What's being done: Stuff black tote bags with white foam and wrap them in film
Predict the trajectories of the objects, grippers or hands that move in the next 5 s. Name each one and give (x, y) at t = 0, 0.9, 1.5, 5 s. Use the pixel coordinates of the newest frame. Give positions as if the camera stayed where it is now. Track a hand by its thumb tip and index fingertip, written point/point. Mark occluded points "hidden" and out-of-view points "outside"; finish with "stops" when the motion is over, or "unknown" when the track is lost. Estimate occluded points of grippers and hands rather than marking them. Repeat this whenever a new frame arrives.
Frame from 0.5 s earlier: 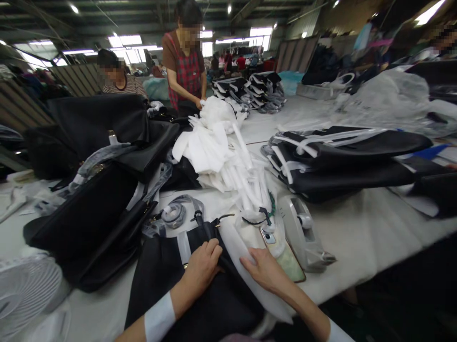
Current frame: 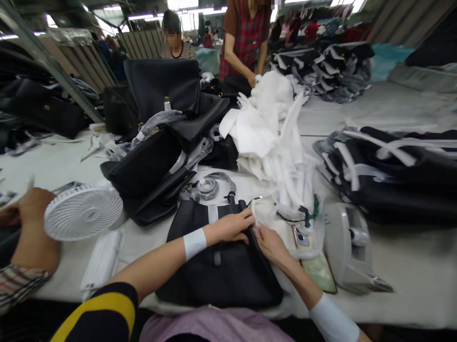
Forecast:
black tote bag: (218, 261) (216, 268) (216, 264) (210, 229)
white foam strip: (261, 239) (267, 254) (273, 265) hidden
left hand: (250, 244)/(254, 227) (249, 257)/(255, 233) (263, 280)/(264, 247) (256, 258)/(272, 246)
right hand: (253, 228)/(251, 231) (274, 274)/(277, 282) (284, 287)/(283, 294) (244, 246)/(250, 229)

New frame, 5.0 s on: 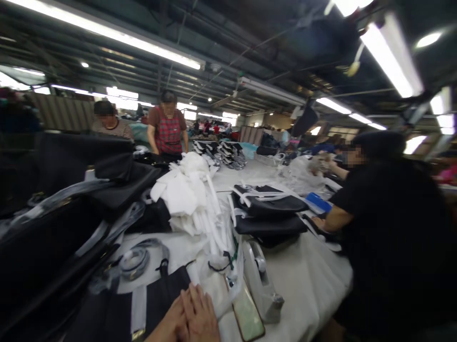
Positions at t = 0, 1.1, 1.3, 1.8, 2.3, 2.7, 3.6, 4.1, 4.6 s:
black tote bag: (132, 314) outside outside (150, 320) (144, 307) outside outside outside outside
white foam strip: hidden hidden hidden hidden (180, 187) outside outside outside outside
left hand: (192, 327)/(205, 300) outside/(77, 334) outside/(113, 320) outside/(130, 324) outside/(127, 321) outside outside outside outside
right hand: (177, 317)/(182, 288) (189, 315)/(190, 287) (188, 318)/(190, 290) (186, 231)/(192, 218) (190, 198)/(194, 192) (153, 284)/(154, 278) outside outside outside

